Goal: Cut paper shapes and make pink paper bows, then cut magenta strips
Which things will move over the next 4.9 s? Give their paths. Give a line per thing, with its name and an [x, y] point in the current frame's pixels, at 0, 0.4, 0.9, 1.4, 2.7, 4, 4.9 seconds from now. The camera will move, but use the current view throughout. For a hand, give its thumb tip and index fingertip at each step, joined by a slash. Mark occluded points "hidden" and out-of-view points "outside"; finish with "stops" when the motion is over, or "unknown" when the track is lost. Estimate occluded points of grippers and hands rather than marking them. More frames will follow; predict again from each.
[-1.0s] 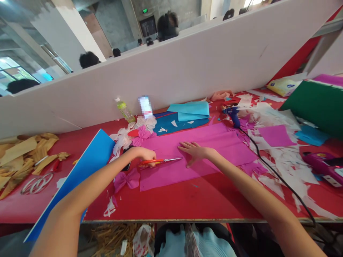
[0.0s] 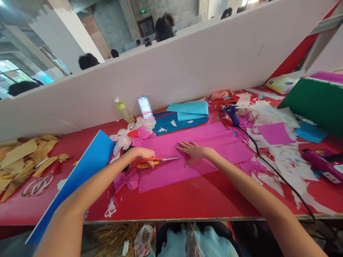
red and yellow scissors: [156, 161] [157, 162] [160, 161] [159, 160] [162, 160] [165, 157] [164, 158]
left hand: [155, 171]/[149, 168] [151, 169]/[153, 170] [156, 169]/[153, 170] [156, 168]/[153, 169] [155, 166]/[155, 168] [162, 164]/[157, 166] [161, 164]/[158, 166]

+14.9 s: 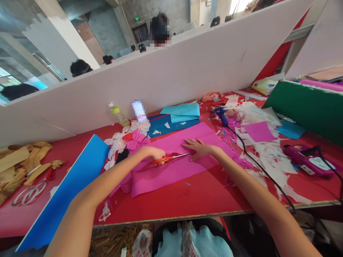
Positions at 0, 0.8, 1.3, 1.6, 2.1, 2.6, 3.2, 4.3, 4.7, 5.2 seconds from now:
red and yellow scissors: [167, 158] [169, 157] [171, 157] [171, 157] [170, 156] [172, 156] [172, 156] [177, 158] stops
left hand: [161, 165]/[161, 168] [164, 162]/[162, 164] [166, 163]/[164, 166] [166, 163]/[163, 165] [166, 162]/[164, 164] [168, 161]/[166, 162] [167, 162]/[165, 163] [177, 161]/[171, 162] [173, 160]/[172, 162] [172, 160]/[172, 160]

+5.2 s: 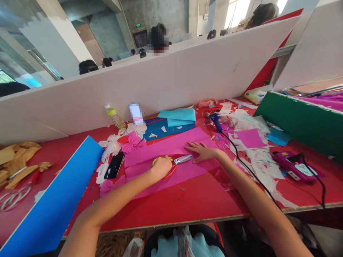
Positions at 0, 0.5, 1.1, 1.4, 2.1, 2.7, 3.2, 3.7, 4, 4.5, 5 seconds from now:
red and yellow scissors: [174, 162] [176, 162] [177, 162] [177, 161] [178, 160] [178, 159] [177, 160] [179, 157] [179, 157] [179, 156] [182, 156]

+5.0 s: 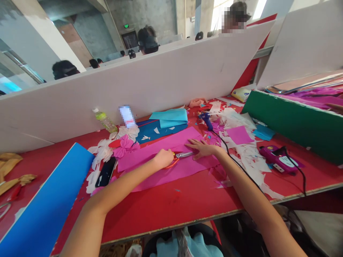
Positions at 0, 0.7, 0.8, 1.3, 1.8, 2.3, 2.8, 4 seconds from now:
left hand: [172, 157]/[170, 157] [172, 158]/[171, 159] [174, 158]/[172, 159] [177, 161]/[172, 161] [174, 160]/[172, 160] [164, 164]/[165, 161] [164, 162]/[164, 163] [180, 157]/[173, 157]

